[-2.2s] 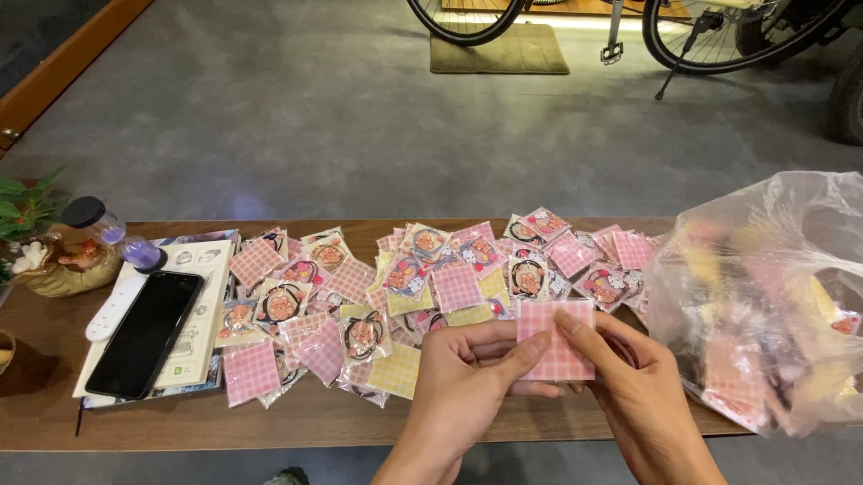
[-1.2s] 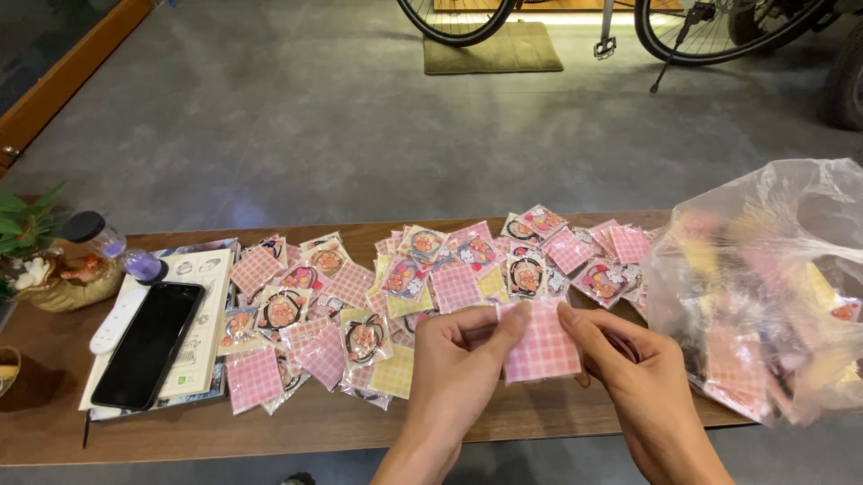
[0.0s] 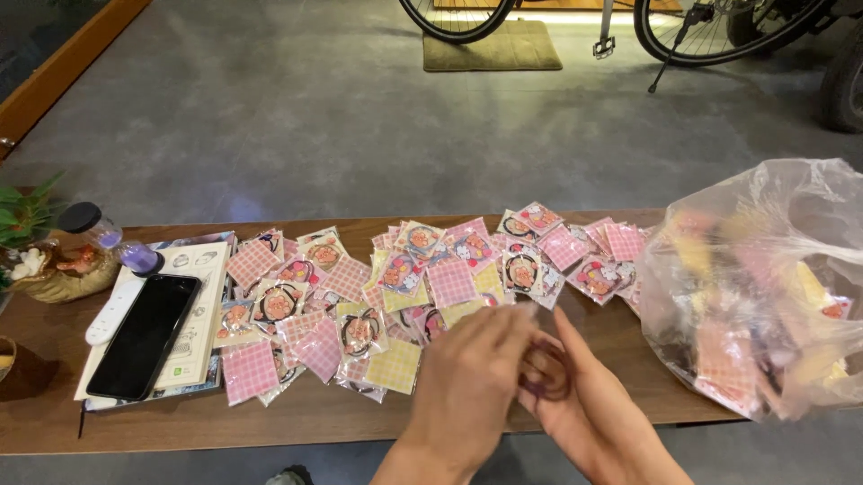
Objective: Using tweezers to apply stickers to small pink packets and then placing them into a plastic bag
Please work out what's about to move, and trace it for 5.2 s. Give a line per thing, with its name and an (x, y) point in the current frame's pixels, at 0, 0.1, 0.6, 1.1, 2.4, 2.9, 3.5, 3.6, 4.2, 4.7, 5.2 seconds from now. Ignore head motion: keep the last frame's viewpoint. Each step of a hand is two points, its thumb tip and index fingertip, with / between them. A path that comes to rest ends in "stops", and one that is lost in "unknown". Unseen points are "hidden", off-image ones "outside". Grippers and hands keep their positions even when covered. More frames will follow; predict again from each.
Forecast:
pink gingham packet: (523, 321) (522, 319) (543, 329) (541, 348) hidden hidden hidden hidden hidden hidden hidden
pink gingham packet: (596, 278) (596, 278) (596, 278) (596, 278) (596, 278) (596, 278) (596, 263) (592, 258) (531, 304) (522, 304) (544, 303)
dark pink hair ties: (545, 370) (551, 370) (576, 406) hidden hidden hidden hidden hidden hidden hidden hidden
left hand: (518, 353)/(530, 306) (519, 373)/(531, 327) (543, 407)/(566, 341) (515, 331)/(532, 342) (493, 345)/(489, 340) (506, 415)/(491, 387) (516, 374)/(493, 371) (523, 343)/(501, 354) (524, 316)/(531, 322) (530, 311)/(541, 319) (545, 319)/(545, 357)
right hand: (555, 311)/(524, 328) (562, 301)/(507, 318) (580, 321)/(548, 329) (560, 313)/(533, 326) outside (623, 315)/(622, 294) (611, 297)/(609, 278) (611, 292)/(603, 267) (552, 326)/(557, 283) (542, 343)/(549, 301) (554, 344)/(553, 310)

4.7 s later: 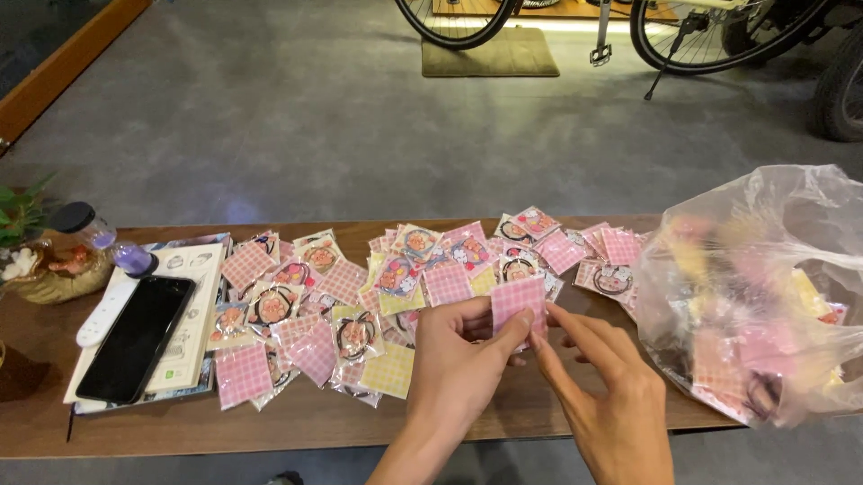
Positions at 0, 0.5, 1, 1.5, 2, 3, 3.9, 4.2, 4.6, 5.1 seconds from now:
pink gingham packet: (519, 310) (542, 309) (534, 318) (540, 323) (543, 332) (552, 335) (540, 321) (543, 324) (535, 319) (541, 308)
dark pink hair ties: hidden hidden hidden hidden hidden (589, 308) hidden hidden (644, 320) (610, 350)
left hand: (527, 316)/(538, 325) (542, 325)/(542, 363) (539, 327)/(554, 339) (549, 324)/(564, 326) (550, 328)/(568, 328) (532, 335)/(541, 318) (533, 322)/(522, 300) (538, 325)/(522, 305) (536, 335)/(514, 290) (538, 329)/(510, 306)
right hand: (539, 348)/(546, 307) (551, 351)/(550, 317) (545, 347)/(546, 321) (554, 344)/(553, 325) (563, 339)/(564, 324) (598, 317)/(592, 311) (597, 313)/(557, 300) (579, 310)/(567, 317) (682, 300)/(676, 304) (613, 301)/(611, 315)

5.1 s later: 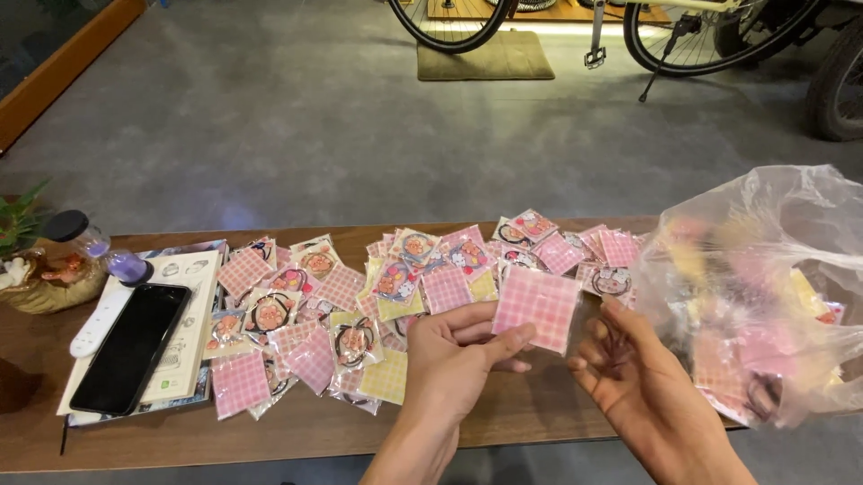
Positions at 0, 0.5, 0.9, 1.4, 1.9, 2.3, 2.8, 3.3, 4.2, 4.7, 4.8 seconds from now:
pink gingham packet: (537, 310) (539, 302) (541, 302) (543, 321) (561, 332) (566, 336) (544, 331) (534, 337) (548, 333) (528, 322) (518, 323)
dark pink hair ties: (607, 350) (593, 346) (574, 359) (584, 382) (590, 382) (591, 384) hidden hidden hidden hidden hidden
left hand: (534, 331)/(506, 308) (535, 326)/(524, 306) (526, 311)/(517, 304) (541, 319)/(533, 334) (555, 325)/(552, 339) (560, 331)/(566, 336) (555, 325)/(552, 317) (521, 295)/(535, 324) (503, 297)/(519, 300) (515, 307)/(525, 294) (509, 301)/(526, 311)
right hand: (609, 302)/(607, 316) (602, 304)/(589, 314) (572, 323)/(551, 323) (570, 320)/(554, 327) (572, 310)/(575, 342) (569, 310)/(561, 333) (570, 316)/(559, 327) (568, 322)/(550, 323) (579, 315)/(566, 315) (520, 342)/(514, 309) (544, 332)/(536, 304)

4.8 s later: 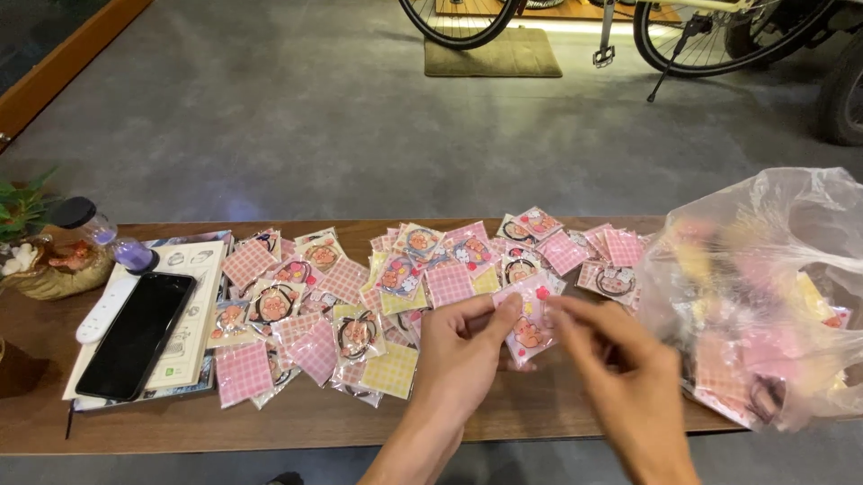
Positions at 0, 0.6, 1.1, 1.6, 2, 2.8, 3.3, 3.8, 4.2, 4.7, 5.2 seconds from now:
pink gingham packet: (527, 321) (557, 335) (530, 319) (538, 324) (556, 338) (555, 332) (555, 327) (637, 298) (788, 291) outside (829, 290)
yellow gingham packet: (391, 369) (391, 369) (391, 369) (391, 369) (391, 369) (391, 369) (391, 369) (391, 369) (391, 369) (398, 368) (481, 328)
dark pink hair ties: hidden hidden hidden (603, 325) (565, 335) (558, 335) (556, 331) (641, 296) (820, 291) outside hidden
left hand: (519, 298)/(536, 309) (548, 313)/(547, 327) (517, 309)/(528, 311) (533, 312)/(540, 308) (552, 321)/(562, 316) (553, 337)/(550, 320) (547, 327)/(532, 311) (448, 377)/(442, 325) (403, 405)/(392, 332) (394, 395)/(367, 354) (472, 332)/(462, 281)
right hand: (553, 330)/(546, 302) (578, 312)/(572, 322) (604, 308)/(576, 317) (597, 312)/(586, 277) (569, 322)/(550, 313) (566, 331)/(566, 289) (584, 326)/(578, 317) (676, 304)/(676, 289) (839, 311)/(826, 317) outside outside

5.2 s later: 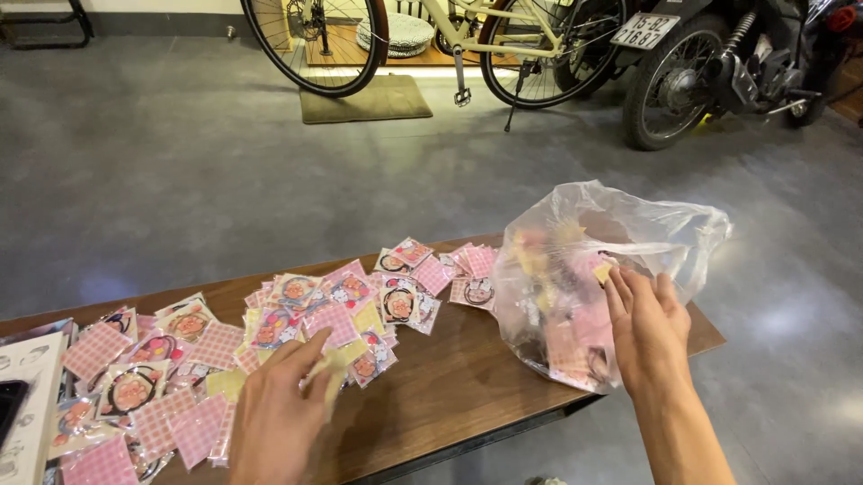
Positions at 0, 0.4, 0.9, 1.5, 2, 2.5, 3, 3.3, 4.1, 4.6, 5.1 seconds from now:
yellow gingham packet: (337, 366) (377, 359) (372, 339) (374, 359) (368, 363) (382, 366) (395, 366) (380, 363) (376, 359) (369, 350) (386, 345)
dark brown hair ties: hidden hidden hidden hidden hidden hidden (435, 333) (434, 339) (473, 332) (497, 328) (464, 344)
left hand: (339, 371)/(327, 324) (363, 356)/(356, 334) (382, 345)/(391, 333) (395, 354)/(363, 399) (387, 355)/(384, 390) (391, 365)/(383, 399) (396, 368)/(406, 355) (386, 359)/(374, 335) (381, 358)/(376, 333) (383, 368)/(371, 323) (388, 356)/(394, 345)
right hand: (627, 276)/(664, 284) (557, 297)/(553, 272) (415, 347)/(415, 331) (405, 366)/(399, 334) (400, 376)/(398, 340) (411, 369)/(410, 343) (431, 334)/(436, 327) (445, 331)/(437, 332) (412, 344)/(405, 351) (499, 298)/(489, 312) (423, 331)/(430, 322)

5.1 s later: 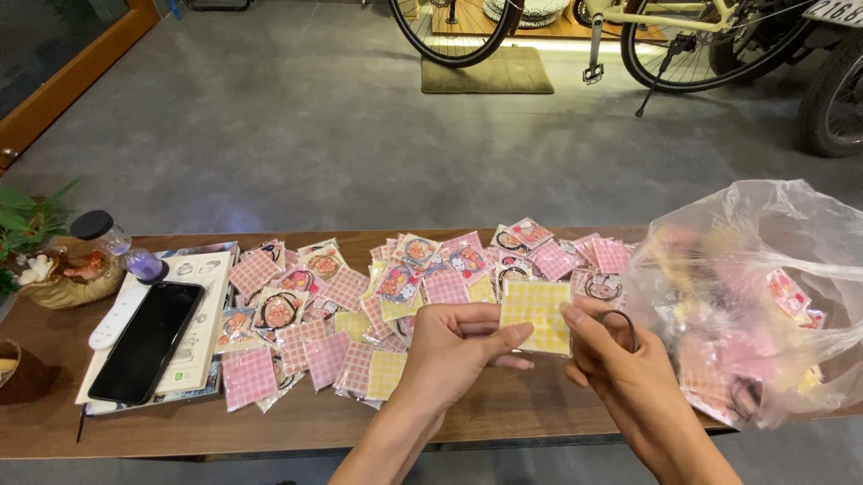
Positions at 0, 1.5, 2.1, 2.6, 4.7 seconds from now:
yellow gingham packet: (537, 317) (532, 339) (547, 339) (542, 314) (831, 296)
left hand: (533, 328)/(535, 319) (522, 304)/(533, 330) (529, 371)/(538, 353) (516, 344)/(549, 313) unknown
right hand: (567, 311)/(569, 304) (556, 316)/(572, 347) (574, 307)/(528, 337) (556, 315)/(524, 311) (810, 311)/(854, 293)

